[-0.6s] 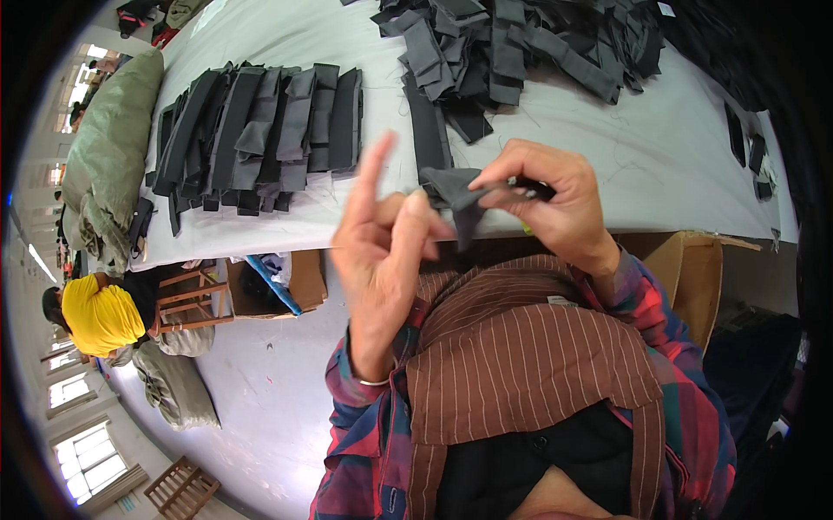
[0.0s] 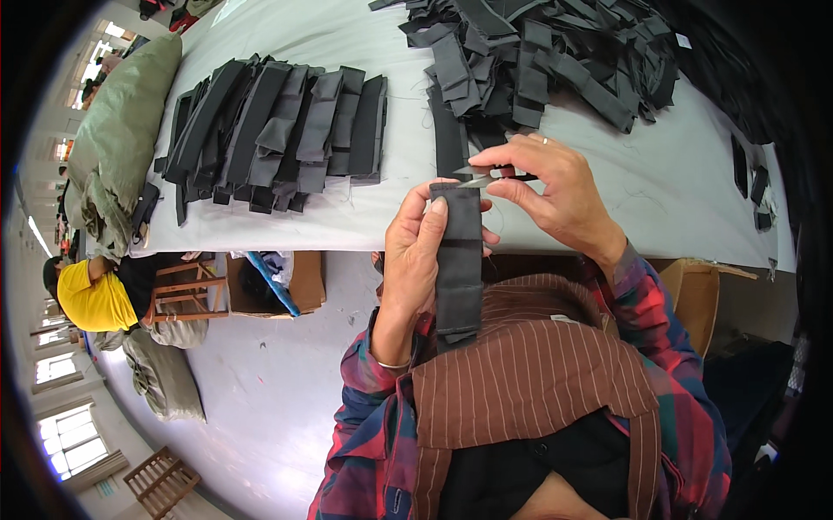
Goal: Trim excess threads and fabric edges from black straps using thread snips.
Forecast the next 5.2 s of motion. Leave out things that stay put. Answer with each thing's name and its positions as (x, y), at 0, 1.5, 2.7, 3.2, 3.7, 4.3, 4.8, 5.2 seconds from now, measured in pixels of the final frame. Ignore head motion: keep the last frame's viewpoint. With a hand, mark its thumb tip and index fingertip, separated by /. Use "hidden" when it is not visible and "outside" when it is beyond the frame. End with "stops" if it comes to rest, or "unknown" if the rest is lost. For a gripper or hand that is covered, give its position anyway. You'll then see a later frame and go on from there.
black fabric strap: (458, 260) (439, 270) (446, 272) (447, 268) (458, 249) (449, 226) (443, 216) (439, 222)
thread snips with green ribbon: (495, 174) (472, 193) (469, 198) (479, 214) (485, 147) (501, 176) (520, 200) (498, 230)
left hand: (439, 196)/(458, 182) (407, 204)/(431, 204) (425, 214)/(437, 200) (413, 206)/(425, 185) (425, 209)/(463, 203) (439, 252)/(407, 192) (429, 240)/(388, 189) (403, 231)/(401, 193)
right hand: (494, 186)/(484, 163) (485, 198)/(475, 180) (481, 202)/(472, 187) (463, 231)/(460, 208) (462, 157)/(464, 164) (485, 196)/(468, 175) (483, 225)/(476, 213) (493, 237)/(483, 223)

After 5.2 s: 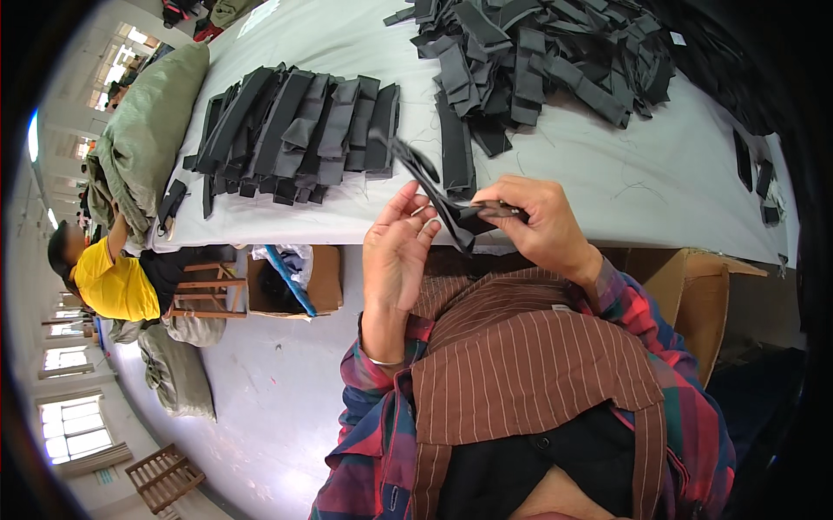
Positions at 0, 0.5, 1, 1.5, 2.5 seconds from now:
black fabric strap: (442, 204) (422, 220) (423, 231) (417, 207) (424, 195)
thread snips with green ribbon: (495, 209) (489, 245) (487, 234) (491, 194) (487, 196)
left hand: (410, 212)/(410, 182) (403, 202)/(408, 196) (395, 219)/(399, 215) (410, 199)/(412, 189) (450, 203)/(428, 168)
right hand: (490, 216)/(480, 203) (494, 237)/(476, 223) (493, 225)/(478, 211) (481, 201)/(478, 185) (494, 199)/(493, 191)

